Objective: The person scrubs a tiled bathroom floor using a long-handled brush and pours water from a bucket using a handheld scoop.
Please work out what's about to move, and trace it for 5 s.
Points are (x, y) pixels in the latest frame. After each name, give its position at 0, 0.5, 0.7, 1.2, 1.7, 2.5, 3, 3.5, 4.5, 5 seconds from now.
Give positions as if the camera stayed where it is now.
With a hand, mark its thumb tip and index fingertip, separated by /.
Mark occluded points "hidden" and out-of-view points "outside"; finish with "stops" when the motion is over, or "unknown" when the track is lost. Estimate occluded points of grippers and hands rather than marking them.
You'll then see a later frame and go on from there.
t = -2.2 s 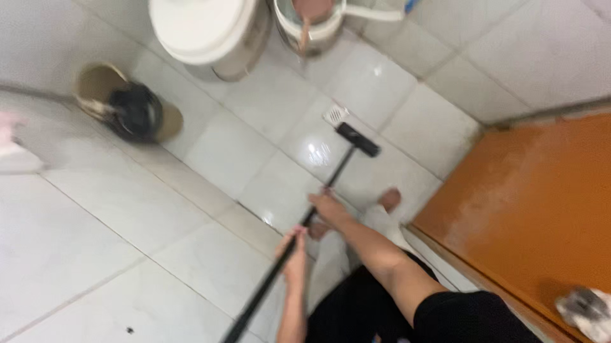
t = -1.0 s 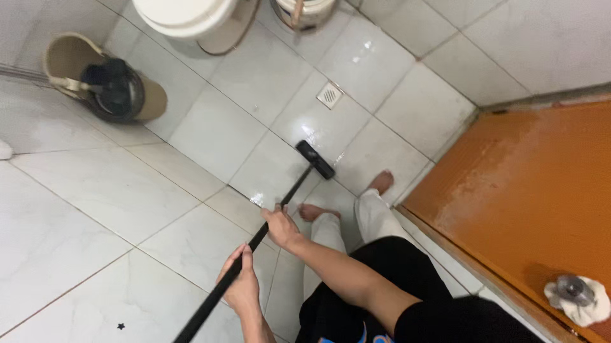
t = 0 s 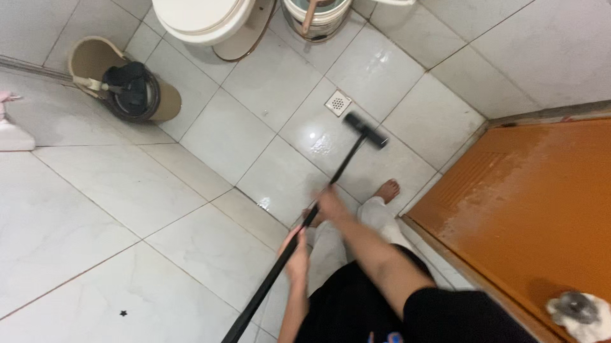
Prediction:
black long-handled floor brush: (300, 234) (264, 238) (273, 218) (238, 232) (269, 198) (262, 203) (240, 206) (285, 175) (272, 114) (279, 169)
pinkish-brown water scoop: (310, 11) (310, 11) (310, 11) (310, 11) (310, 11) (310, 11) (310, 11) (310, 11) (310, 11) outside
left hand: (301, 229)/(299, 226) (256, 245)/(253, 245) (280, 206)/(276, 204) (230, 235)/(225, 233) (275, 188)/(272, 185) (266, 191)/(260, 188) (240, 201)/(233, 199) (295, 162)/(288, 161) (303, 92)/(275, 99) (312, 119)/(302, 121)
right hand: (322, 197)/(315, 189) (281, 218)/(270, 208) (301, 178)/(294, 169) (257, 212)/(255, 206) (297, 164)/(296, 161) (289, 164)/(289, 163) (262, 175)/(262, 175) (344, 149)/(332, 126) (375, 52)/(373, 58) (304, 60)/(315, 72)

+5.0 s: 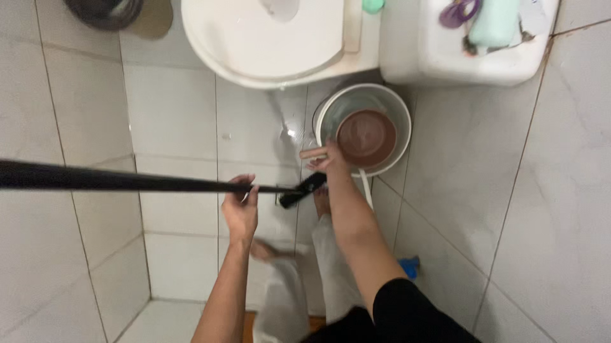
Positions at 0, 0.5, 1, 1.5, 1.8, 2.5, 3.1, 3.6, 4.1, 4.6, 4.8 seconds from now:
black long-handled floor brush: (191, 185) (204, 246) (211, 249) (214, 293) (216, 309) (220, 295) (223, 272) (288, 242) (319, 221) (301, 227) (275, 225)
pinkish-brown water scoop: (365, 139) (336, 117) (378, 99) (300, 141) (258, 149) (292, 101) (396, 123) (402, 138) stops
left hand: (257, 189)/(251, 181) (239, 216)/(231, 218) (242, 217)/(234, 220) (237, 255)/(234, 256) (239, 261)/(238, 262) (243, 258)/(232, 257) (272, 221)/(267, 219) (280, 192)/(274, 195) (312, 206)/(294, 203) (296, 205)/(284, 202) (269, 202)/(266, 196)
right hand: (327, 139)/(325, 152) (337, 152)/(342, 149) (398, 139)/(403, 143) (348, 149)/(352, 150) (299, 155)/(308, 158) (332, 131)/(333, 123) (391, 117)/(396, 103) outside/(273, 340) (393, 280)/(364, 243) (331, 274)/(330, 257) (302, 260)/(308, 254)

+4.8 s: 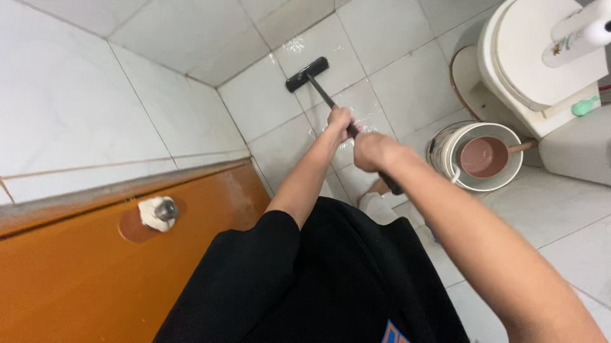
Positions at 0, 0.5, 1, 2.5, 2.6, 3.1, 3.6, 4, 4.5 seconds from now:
black long-handled floor brush: (348, 126) (340, 125) (369, 162) (375, 139) (362, 124) (396, 148) (349, 109) (359, 131) (339, 121)
left hand: (349, 112)/(346, 107) (340, 106)/(334, 103) (365, 147)/(370, 152) (378, 128)/(380, 137) (359, 112)/(358, 121) (390, 131)/(390, 134) (341, 89)/(341, 89) (353, 113)/(352, 117) (335, 94)/(326, 89)
right hand: (365, 155)/(368, 158) (353, 153)/(354, 150) (405, 203)/(416, 202) (405, 182)/(403, 164) (382, 154)/(381, 152) (449, 201)/(436, 173) (364, 132)/(367, 131) (380, 169)/(385, 143) (351, 176)/(356, 141)

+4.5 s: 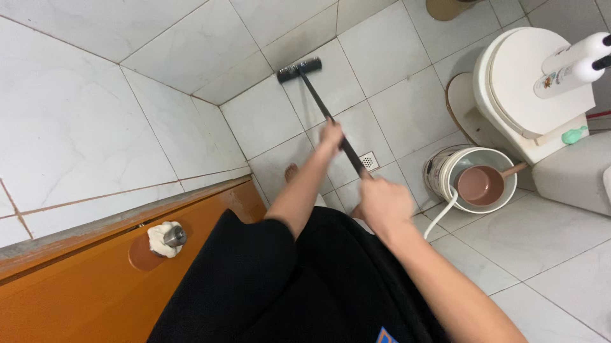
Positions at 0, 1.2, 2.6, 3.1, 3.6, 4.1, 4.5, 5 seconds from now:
black long-handled floor brush: (346, 147) (347, 156) (391, 157) (380, 137) (434, 182) (399, 140) (432, 154) (446, 169)
left hand: (341, 118)/(331, 112) (344, 135)/(334, 127) (391, 140)/(387, 151) (372, 119)/(368, 127) (424, 169)/(397, 160) (391, 123)/(379, 124) (421, 140)/(396, 135) (442, 169)/(410, 157)
right hand: (361, 205)/(366, 171) (362, 192)/(363, 191) (435, 198)/(430, 195) (410, 168)/(410, 171) (504, 230)/(474, 209) (444, 167)/(430, 160) (511, 197)/(491, 180) (520, 233)/(519, 210)

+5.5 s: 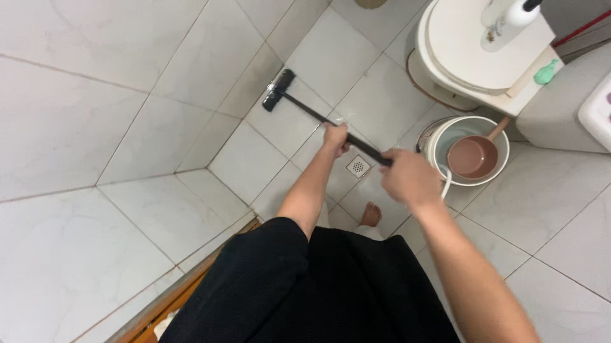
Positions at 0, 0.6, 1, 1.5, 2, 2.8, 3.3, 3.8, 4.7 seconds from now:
black long-handled floor brush: (349, 138) (381, 140) (375, 145) (346, 115) (403, 163) (411, 168) (369, 149) (385, 177) (334, 152)
left hand: (347, 122)/(334, 126) (374, 126)/(357, 131) (375, 133)/(363, 134) (346, 106)/(330, 111) (398, 149)/(380, 152) (394, 156)/(368, 150) (380, 147)/(375, 150) (385, 162)/(368, 161) (337, 135)/(327, 139)
right hand: (384, 171)/(385, 158) (433, 173)/(430, 159) (426, 189)/(425, 172) (389, 139)/(388, 132) (474, 214)/(478, 203) (476, 222)/(477, 200) (413, 196)/(406, 176) (424, 233)/(429, 218) (361, 199)/(359, 180)

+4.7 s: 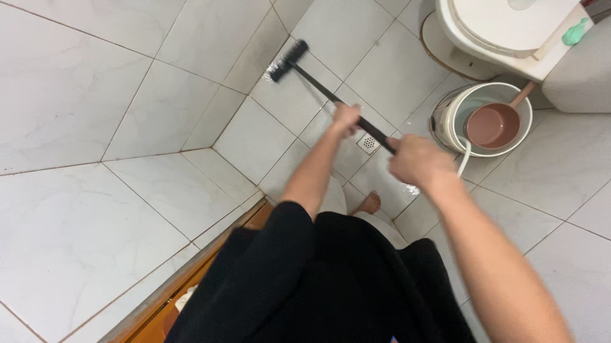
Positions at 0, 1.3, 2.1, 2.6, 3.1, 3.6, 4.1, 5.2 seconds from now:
black long-handled floor brush: (359, 121) (406, 175) (382, 168) (345, 162) (384, 162) (397, 44) (446, 2) (427, 28)
white plastic bucket: (484, 119) (484, 119) (484, 119) (484, 119) (484, 119) (484, 119) (484, 119) (465, 122)
left hand: (357, 106)/(346, 112) (414, 165)/(386, 160) (383, 153)/(369, 150) (351, 148)/(341, 148) (378, 141)/(382, 148) (401, 55)/(403, 42) (454, 21)/(451, 18) (432, 34)/(434, 28)
right hand: (399, 165)/(394, 146) (470, 230)/(463, 210) (428, 223)/(418, 199) (379, 221)/(377, 191) (383, 204)/(371, 191) (389, 67)/(395, 47) (426, 113)/(425, 107) (421, 137)/(421, 136)

